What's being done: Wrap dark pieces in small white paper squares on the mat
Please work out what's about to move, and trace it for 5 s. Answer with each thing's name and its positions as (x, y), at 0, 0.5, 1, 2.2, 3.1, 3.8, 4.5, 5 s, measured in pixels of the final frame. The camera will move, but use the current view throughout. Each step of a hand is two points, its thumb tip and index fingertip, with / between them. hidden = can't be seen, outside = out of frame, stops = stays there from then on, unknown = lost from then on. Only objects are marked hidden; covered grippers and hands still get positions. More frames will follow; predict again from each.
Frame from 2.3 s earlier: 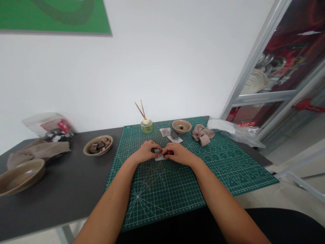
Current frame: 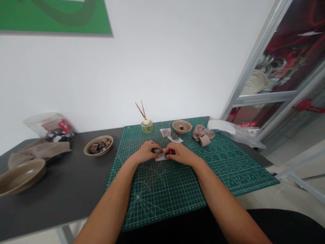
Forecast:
right hand: (166, 157)/(163, 157) (166, 155)/(162, 155) (167, 158)/(164, 156) (168, 150)/(167, 149) (166, 155)/(165, 154) stops

